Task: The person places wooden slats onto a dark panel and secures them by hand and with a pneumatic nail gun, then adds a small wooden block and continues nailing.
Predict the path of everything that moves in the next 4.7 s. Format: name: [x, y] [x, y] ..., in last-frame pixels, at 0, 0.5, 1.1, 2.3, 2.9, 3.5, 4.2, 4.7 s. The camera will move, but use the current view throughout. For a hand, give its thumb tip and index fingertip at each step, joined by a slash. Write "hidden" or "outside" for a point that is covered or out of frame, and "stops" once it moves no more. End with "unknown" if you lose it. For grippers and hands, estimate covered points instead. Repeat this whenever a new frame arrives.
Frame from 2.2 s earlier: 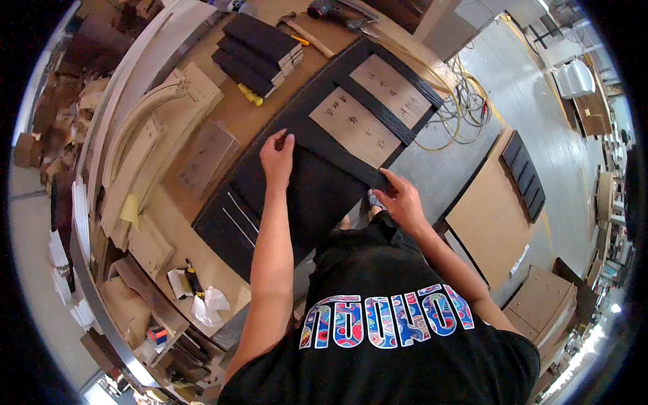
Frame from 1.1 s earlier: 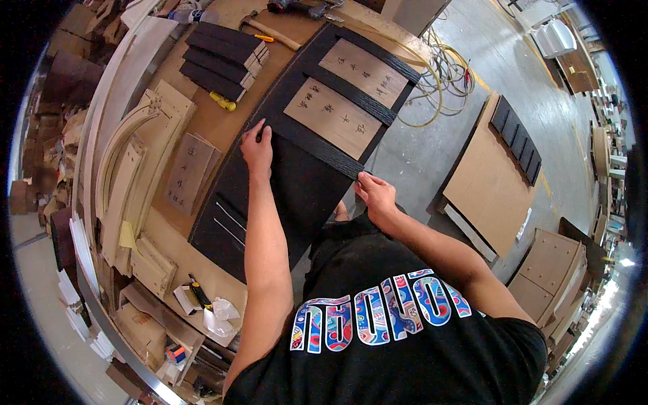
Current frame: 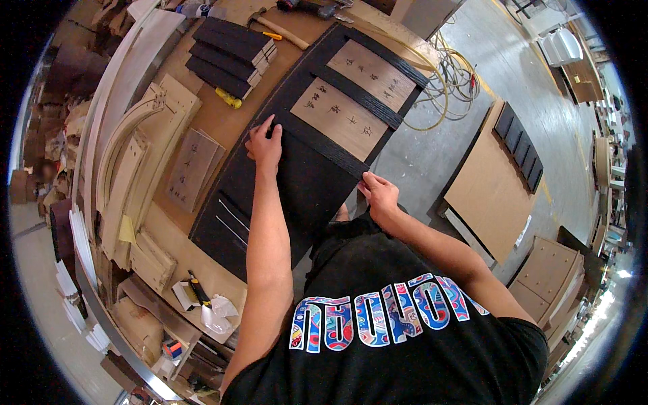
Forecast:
pneumatic nail gun: [307, 7] [307, 7] [307, 7] [307, 7] [431, 159] [424, 165] [403, 156] [397, 161]
left hand: [280, 127]/[272, 116] [282, 126]/[275, 116] [367, 189]/[337, 160] [363, 185]/[333, 160] [360, 173]/[324, 155] unknown
right hand: [366, 172]/[365, 173] [366, 173]/[365, 173] [405, 130]/[404, 125] outside [452, 150]/[455, 144] [433, 178]/[437, 168] [405, 172]/[401, 167] [402, 173]/[399, 168]

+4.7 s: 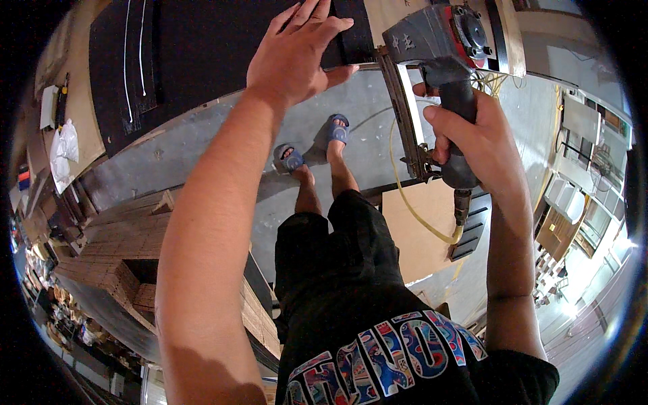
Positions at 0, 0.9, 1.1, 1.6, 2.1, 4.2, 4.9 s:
pneumatic nail gun: [442, 86] [432, 88] [425, 87] [421, 86] [432, 90] [421, 33] [414, 32]
left hand: [348, 67]/[347, 20] [345, 68]/[349, 21] [348, 67]/[350, 21] [352, 65]/[350, 19] [356, 69]/[355, 26] [358, 82]/[357, 43] [359, 82]/[355, 42]
right hand: [429, 108]/[423, 103] [421, 115]/[425, 119] [414, 115]/[412, 110] [415, 117]/[407, 105] [423, 125]/[425, 121] [413, 47]/[404, 54] [407, 51]/[408, 68]

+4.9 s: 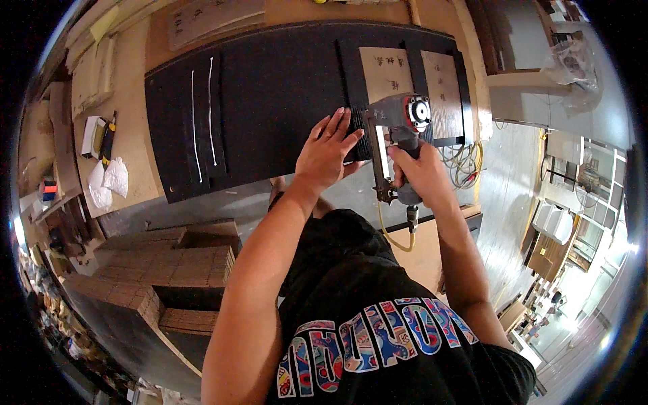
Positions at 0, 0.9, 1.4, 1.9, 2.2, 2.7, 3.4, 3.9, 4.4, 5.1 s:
pneumatic nail gun: [399, 137] [402, 115] [398, 98] [397, 98] [395, 97] [386, 97] [395, 78] [388, 51] [386, 52] [375, 53]
left hand: [361, 161]/[359, 131] [341, 97]/[342, 70] [343, 84]/[348, 62] [340, 84]/[347, 62] [339, 84]/[348, 62] [340, 85]/[349, 62] [341, 87]/[349, 63] [357, 99]/[350, 65] unknown
right hand: [394, 149]/[394, 158] [395, 128]/[394, 136] [391, 113]/[387, 112] [391, 114]/[387, 116] [390, 115]/[393, 128] [382, 116]/[385, 130] [393, 98]/[395, 115] [384, 66]/[382, 69] [384, 69]/[388, 78] [375, 71]/[371, 69]

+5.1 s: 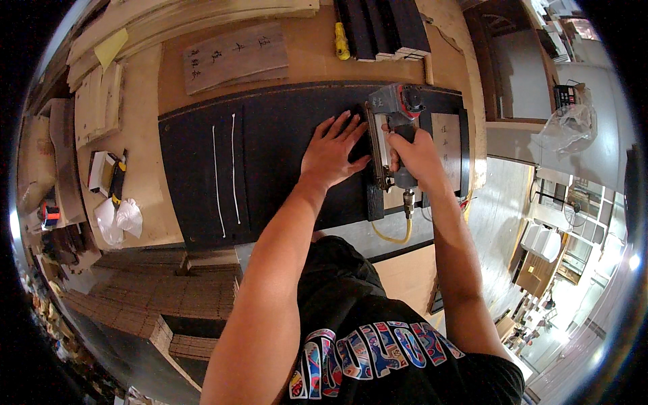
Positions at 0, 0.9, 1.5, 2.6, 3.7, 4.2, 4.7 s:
pneumatic nail gun: [394, 126] [485, 151] [442, 56] [463, 69] stops
small wooden board with writing: [235, 58] [235, 58] [235, 58] [235, 55] [290, 116] [337, 202] [330, 161]
left hand: [368, 157]/[366, 123] [361, 152]/[361, 123] [341, 184]/[325, 156] [204, 79]/[193, 74] [259, 67]/[253, 69] [334, 136]/[327, 106] [305, 175]/[295, 151]
right hand: [389, 137]/[384, 131] [481, 158]/[480, 160] [438, 75]/[445, 55] [292, 58]/[307, 38] [320, 162]/[325, 148] [327, 214]/[332, 191] [308, 191]/[320, 164]

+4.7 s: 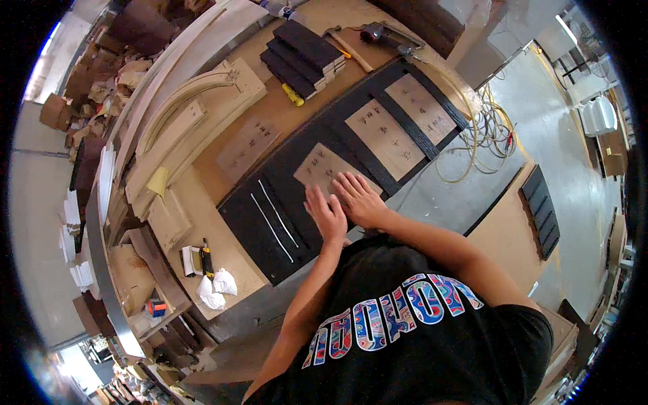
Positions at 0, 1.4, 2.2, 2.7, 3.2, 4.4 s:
black wooden slat: [277, 214] [279, 218] [282, 216] [294, 209] [295, 214] [319, 197]
left hand: [332, 195]/[316, 184] [264, 171]/[259, 170] [237, 177]/[240, 165] [239, 189]/[239, 185] [242, 188]/[237, 189] [296, 162]/[290, 152]
right hand: [343, 206]/[338, 181] [316, 254]/[308, 224] [341, 242]/[332, 220] [349, 216]/[355, 203] [347, 227]/[346, 220] [358, 234]/[353, 234]

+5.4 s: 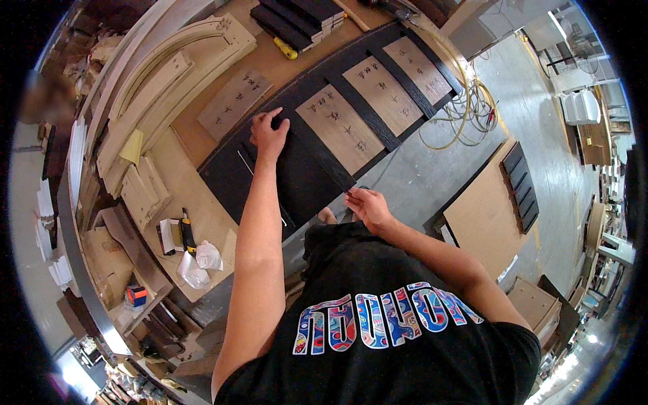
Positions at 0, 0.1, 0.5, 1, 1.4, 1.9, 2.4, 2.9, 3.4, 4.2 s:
pneumatic nail gun: [395, 8] [395, 8] [395, 8] [395, 8] [401, 11] outside [471, 70] [425, 217] [397, 245] [363, 235]
left hand: [288, 121]/[281, 108] [289, 121]/[281, 108] [286, 124]/[266, 112] [347, 191]/[326, 163] [344, 191]/[326, 168] [346, 200]/[326, 173] [345, 188]/[326, 164] [344, 182]/[324, 156] [345, 179]/[322, 154] [350, 177]/[329, 151]
right hand: [354, 188]/[349, 193] [355, 188]/[349, 193] [364, 192]/[359, 192] [399, 139]/[393, 137] [410, 26]/[415, 13] [384, 7]/outside [487, 55]/[487, 58] [447, 209]/[447, 197] [418, 217]/[425, 211] [385, 192]/[394, 192]

